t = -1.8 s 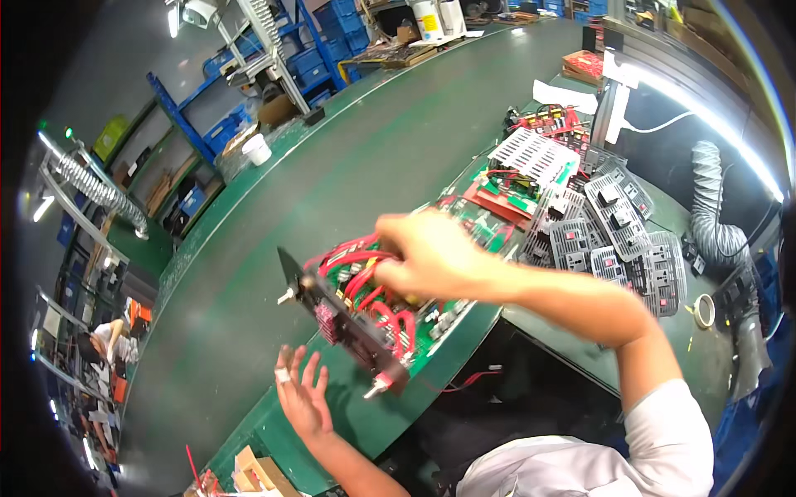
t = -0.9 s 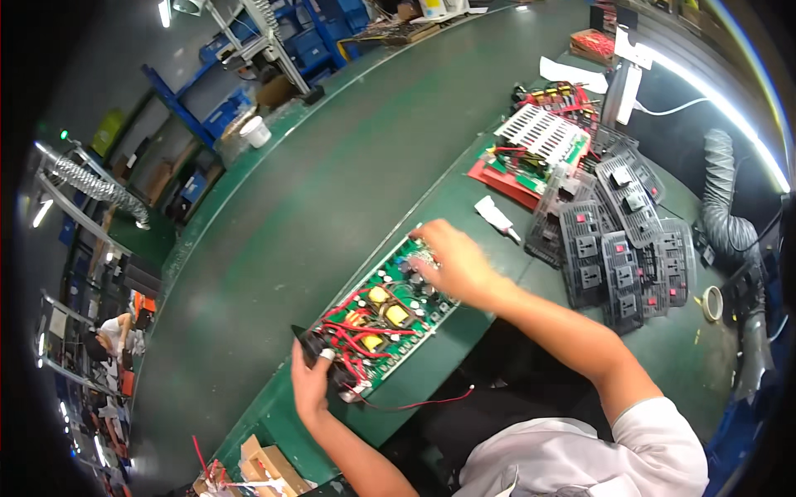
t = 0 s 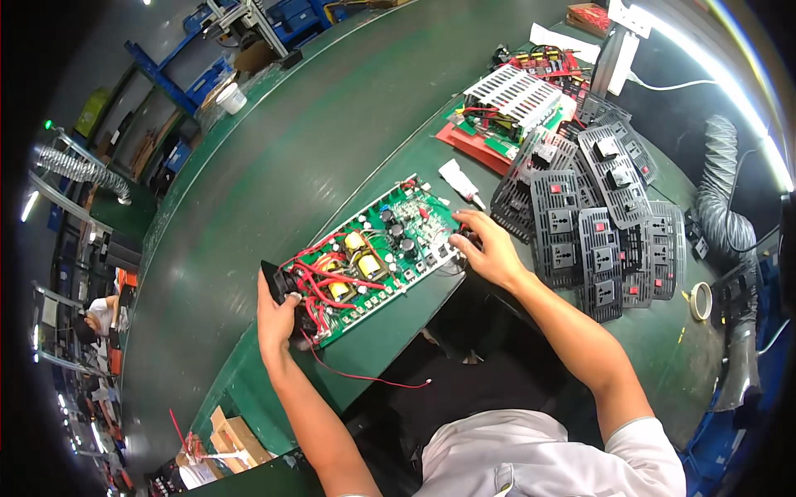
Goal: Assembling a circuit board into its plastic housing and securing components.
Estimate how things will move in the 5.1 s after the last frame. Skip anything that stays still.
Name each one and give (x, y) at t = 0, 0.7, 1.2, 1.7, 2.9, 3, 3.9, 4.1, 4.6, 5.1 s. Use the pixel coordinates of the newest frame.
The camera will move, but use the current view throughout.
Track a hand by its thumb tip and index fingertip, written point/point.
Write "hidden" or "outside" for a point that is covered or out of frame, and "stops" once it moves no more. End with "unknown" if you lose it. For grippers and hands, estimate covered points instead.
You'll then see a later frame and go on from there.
green circuit board with red wires and black end plate: (367, 260) (364, 278) stops
left hand: (294, 299)/(264, 265) (324, 268)/(318, 231) (415, 368)/(436, 329) (372, 357)/(373, 325) unknown
right hand: (451, 243)/(453, 219) (446, 246)/(447, 228) (455, 244)/(454, 230) (470, 231)/(466, 220) (467, 240)/(463, 225) (465, 240)/(462, 227) (467, 246)/(464, 232) (462, 244)/(461, 231) (444, 243)/(447, 231) (450, 243)/(451, 232)

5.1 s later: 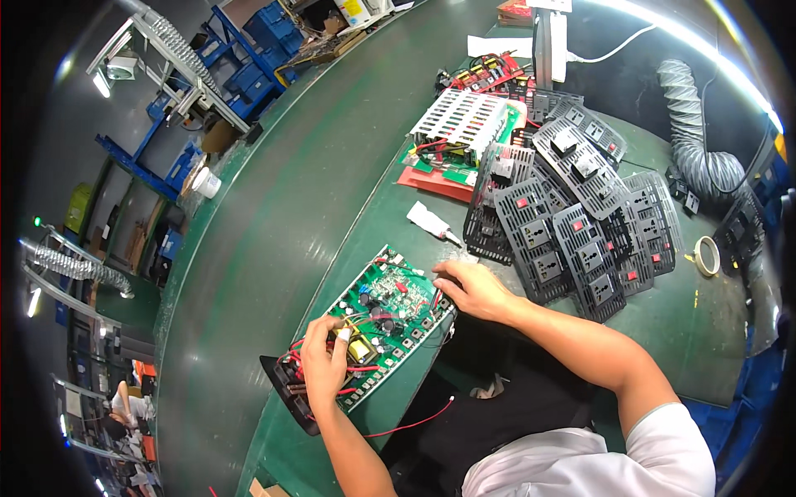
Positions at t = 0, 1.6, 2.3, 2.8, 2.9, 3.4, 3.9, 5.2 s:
green circuit board with red wires and black end plate: (364, 331) (364, 331) (355, 338) (355, 344) (348, 353) (352, 347) stops
left hand: (341, 334)/(338, 327) (349, 342)/(345, 331) (283, 388)/(244, 365) (295, 391)/(257, 362) (287, 399)/(249, 374) (290, 393)/(261, 372) (267, 378)/(237, 367) (385, 378)/(382, 355)
right hand: (438, 285)/(437, 272) (441, 285)/(441, 272) (437, 287)/(436, 280) (433, 302)/(432, 295) (427, 310)/(425, 303) (430, 302)/(427, 292) (433, 389)/(420, 386) (405, 357)/(407, 346)

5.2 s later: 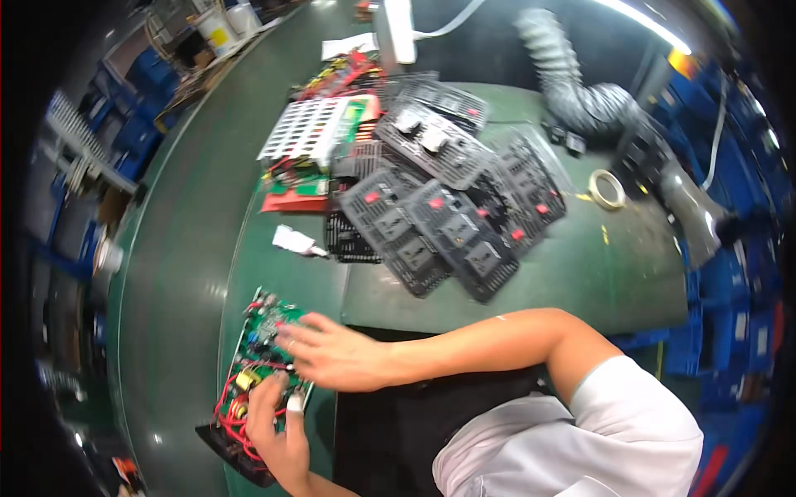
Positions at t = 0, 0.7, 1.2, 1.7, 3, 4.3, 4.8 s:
left hand: (293, 403)/(282, 381) (485, 338)/(496, 296) (495, 352)/(515, 301) (492, 358)/(523, 306) (508, 358)/(522, 322) unknown
right hand: (312, 376)/(311, 364) (325, 407)/(320, 398) (338, 406)/(333, 397) (342, 398)/(334, 388) (341, 397)/(335, 389) (345, 391)/(334, 384) (345, 392)/(331, 388)

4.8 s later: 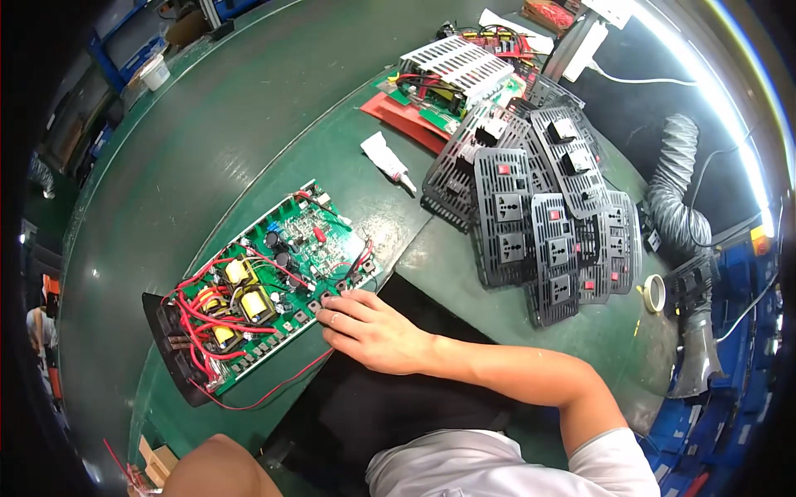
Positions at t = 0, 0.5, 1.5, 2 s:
right hand: (346, 341)/(332, 329) (350, 343)/(334, 331) (332, 294)/(315, 279) outside

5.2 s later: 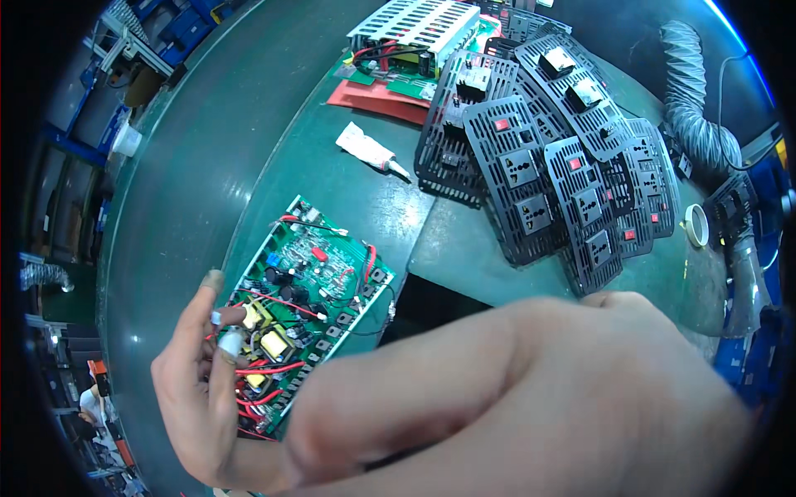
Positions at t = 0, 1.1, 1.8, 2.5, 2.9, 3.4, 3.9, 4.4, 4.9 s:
left hand: (222, 351)/(218, 274) (229, 338)/(222, 278) (221, 335)/(215, 269) (217, 377)/(197, 330) outside/(287, 478) outside unknown
right hand: (409, 444)/(360, 418) outside (375, 483)/(294, 471) (372, 313)/(320, 280) (367, 333)/(312, 285) (436, 309)/(380, 274) (509, 251)/(494, 227) (500, 264)/(484, 240) (520, 247)/(495, 226)

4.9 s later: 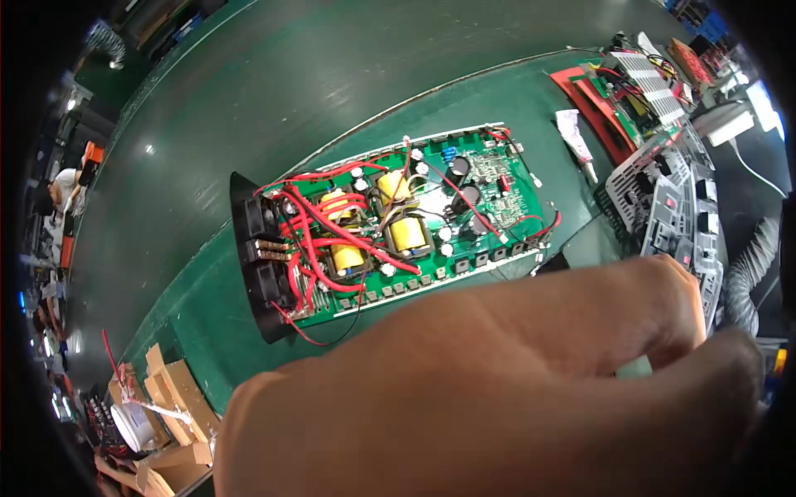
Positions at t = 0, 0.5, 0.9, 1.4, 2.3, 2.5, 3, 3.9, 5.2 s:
black vented plastic socket panel: (647, 180) (647, 180) (647, 180) (647, 180) (647, 180) (647, 180) (627, 175) (684, 125) (628, 187)
left hand: (579, 436)/(585, 397) (461, 443)/(474, 407) outside (586, 409)/(683, 382) (323, 265)/(643, 229) (299, 262)/(614, 194) (401, 313)/(467, 56) (534, 166)/(537, 44) (581, 262)/(590, 200)
right hand: (645, 288)/(641, 263) (636, 273)/(654, 223) (635, 274)/(656, 226) (650, 270)/(671, 227) (641, 262)/(658, 228) (638, 257)/(655, 223) (641, 155)/(657, 137) (719, 144)/(743, 130) (683, 197)/(718, 159)

